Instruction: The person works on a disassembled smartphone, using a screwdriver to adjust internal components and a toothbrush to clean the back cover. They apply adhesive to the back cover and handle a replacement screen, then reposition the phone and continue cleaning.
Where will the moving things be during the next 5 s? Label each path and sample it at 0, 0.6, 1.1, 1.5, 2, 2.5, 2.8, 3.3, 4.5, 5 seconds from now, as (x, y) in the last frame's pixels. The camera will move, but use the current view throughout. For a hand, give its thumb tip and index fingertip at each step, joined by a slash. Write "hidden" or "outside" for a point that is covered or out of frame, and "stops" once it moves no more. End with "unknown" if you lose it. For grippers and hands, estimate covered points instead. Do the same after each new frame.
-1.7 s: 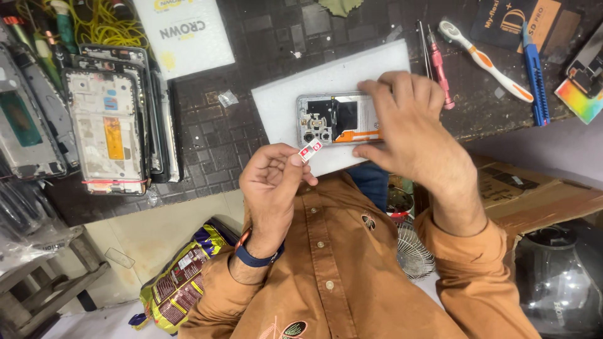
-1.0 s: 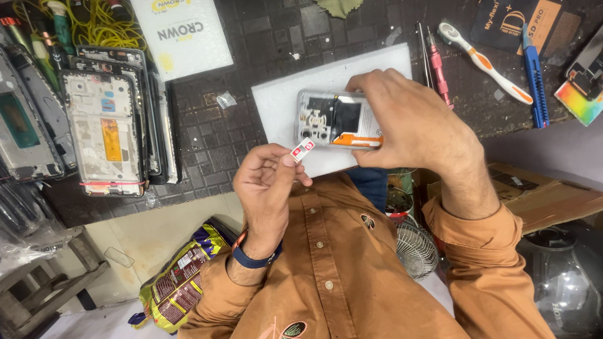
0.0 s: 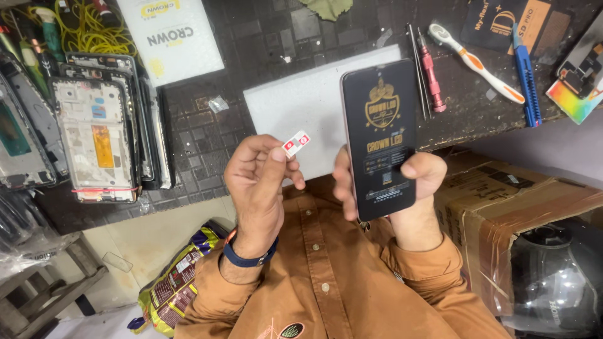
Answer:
smartphone body with exposed internals: (380, 139) (372, 137) (368, 140) (368, 142) (368, 142) (366, 146) (363, 150) (357, 155) (365, 187) (368, 188)
SIM tray with red and white cards: (296, 144) (310, 118) (316, 117) (318, 118) (319, 122) (319, 125) (321, 127) hidden hidden hidden
black Crown LCD screen with green backing: (381, 139) (373, 137) (369, 140) (369, 142) (369, 142) (367, 146) (364, 150) (358, 155) (368, 185) (371, 187)
left hand: (278, 150)/(282, 148) (291, 125)/(296, 123) (299, 122)/(304, 119) (304, 123)/(306, 119) (306, 124)/(309, 121) (308, 125)/(312, 122) (310, 127)/(315, 120) (310, 128)/(312, 121) (327, 173)/(355, 108) (325, 177)/(355, 112)
right hand: (413, 167)/(349, 148) (397, 165)/(384, 95) (392, 172)/(393, 74) (393, 172)/(391, 76) (393, 173)/(391, 77) (391, 179)/(393, 81) (390, 182)/(392, 87) (386, 188)/(380, 91) (403, 214)/(351, 119) (406, 209)/(354, 110)

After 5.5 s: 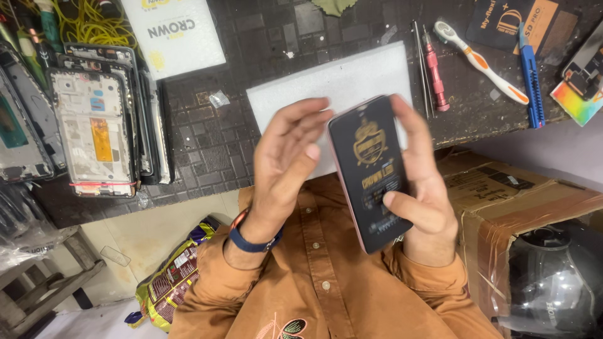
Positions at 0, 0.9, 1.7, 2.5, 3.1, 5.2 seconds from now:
smartphone body with exposed internals: (372, 172) (346, 121) (341, 129) (341, 127) (340, 132) (329, 125)
white foam pad: (332, 105) (332, 105) (335, 116) (345, 127) (344, 131) (336, 109)
left hand: (316, 149)/(315, 104) (290, 150)/(277, 131) (319, 184)/(261, 102) (300, 181)/(248, 107) (298, 186)/(252, 114) unknown
right hand: (394, 205)/(396, 91) (361, 127)/(358, 112) (346, 159)/(391, 89) (378, 160)/(381, 100) (378, 164)/(379, 103) (369, 156)/(373, 103)

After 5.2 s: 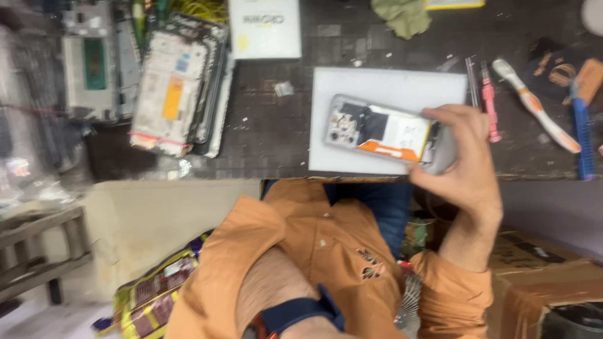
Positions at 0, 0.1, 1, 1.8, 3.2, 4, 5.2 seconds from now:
smartphone body with exposed internals: (382, 132) (374, 128) (396, 132) stops
right hand: (413, 168)/(428, 116) (406, 168)/(421, 118) (429, 172)/(446, 119) (452, 135)/(458, 118) (422, 158)/(435, 124) (411, 158)/(431, 133) (402, 172)/(426, 124)

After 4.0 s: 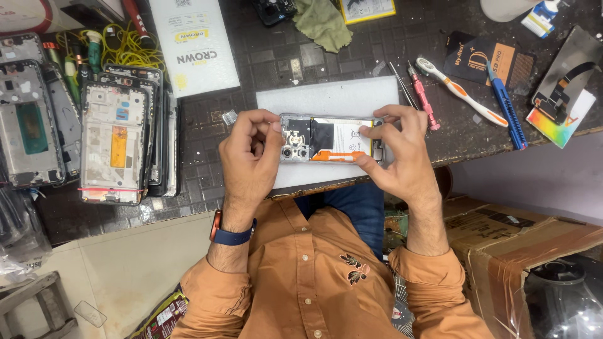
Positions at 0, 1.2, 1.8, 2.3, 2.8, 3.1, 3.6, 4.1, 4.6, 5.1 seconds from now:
smartphone body with exposed internals: (331, 138) (329, 137) (330, 139) (329, 138) (330, 139) (328, 140) (326, 139) (326, 140) (324, 137) (374, 118)
left hand: (276, 124)/(276, 120) (274, 123)/(272, 119) (271, 121)/(270, 118) (271, 120)/(269, 117) (270, 121)/(268, 117) (271, 122)/(269, 118) (269, 121)/(268, 117) (265, 121)/(263, 116) (255, 136)/(242, 116) (335, 192)/(293, 126)
right hand: (351, 158)/(363, 132) (346, 172)/(354, 125) (335, 168)/(342, 113) (334, 171)/(333, 111) (334, 172)/(332, 108) (336, 174)/(333, 113) (335, 175)/(326, 110) (331, 171)/(322, 110) (335, 176)/(341, 101) (367, 162)/(353, 90)

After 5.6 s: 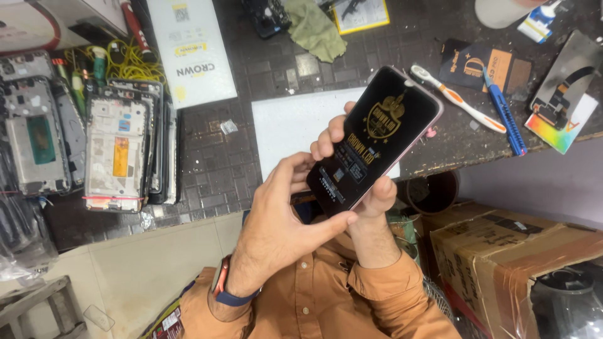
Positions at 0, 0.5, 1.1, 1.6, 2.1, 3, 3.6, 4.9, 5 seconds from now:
smartphone body with exposed internals: (375, 141) (355, 145) (342, 134) (339, 137) (338, 138) (334, 148) (341, 145) (340, 138) (340, 138)
black Crown LCD screen with green backing: (373, 139) (355, 145) (342, 134) (340, 136) (338, 138) (334, 147) (342, 144) (346, 139) (344, 138)
left hand: (349, 218)/(310, 158) (319, 202)/(294, 142) (313, 174)/(295, 123) (309, 173)/(294, 122) (308, 179)/(294, 124) (321, 181)/(305, 128) (334, 178)/(320, 120) (347, 175)/(340, 99) (346, 172)/(342, 101)
right hand: (378, 183)/(351, 112) (351, 189)/(353, 132) (335, 169)/(378, 127) (336, 168)/(392, 134) (339, 165)/(394, 134) (387, 126)/(391, 129) (389, 124)/(393, 123) (383, 148)/(397, 125) (390, 154)/(398, 128)

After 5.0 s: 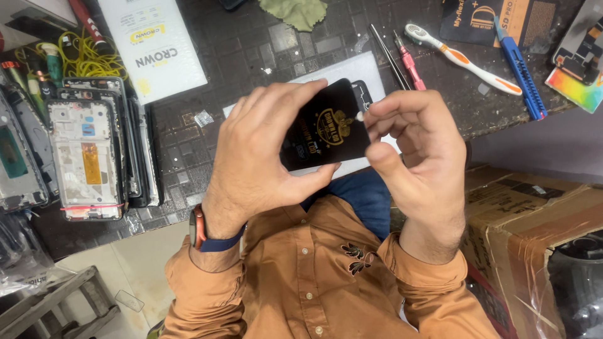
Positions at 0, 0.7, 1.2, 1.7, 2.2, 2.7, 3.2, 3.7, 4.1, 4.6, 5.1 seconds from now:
black Crown LCD screen with green backing: (323, 127) (278, 141) (262, 147) (256, 149) (255, 151) (257, 151) (254, 154) (257, 155) (256, 154) (260, 156) (260, 158)
white and orange toothbrush: (462, 59) (462, 59) (462, 59) (462, 59) (462, 59) (462, 59) (462, 59) (462, 59) (462, 59) (462, 59) (445, 74)
left hand: (330, 165)/(316, 83) (307, 169)/(271, 97) (302, 179)/(255, 99) (297, 173)/(254, 104) (296, 173)/(252, 106) (298, 174)/(257, 105) stops
right hand: (375, 146)/(385, 111) (409, 89)/(400, 93) (394, 95)/(393, 94) (395, 96)/(396, 94) (394, 97)/(393, 98) (393, 97)/(394, 99) (404, 101)/(401, 101) (431, 121)/(437, 116) (507, 115)/(516, 96) (448, 98)/(451, 80) (442, 90)/(448, 83)

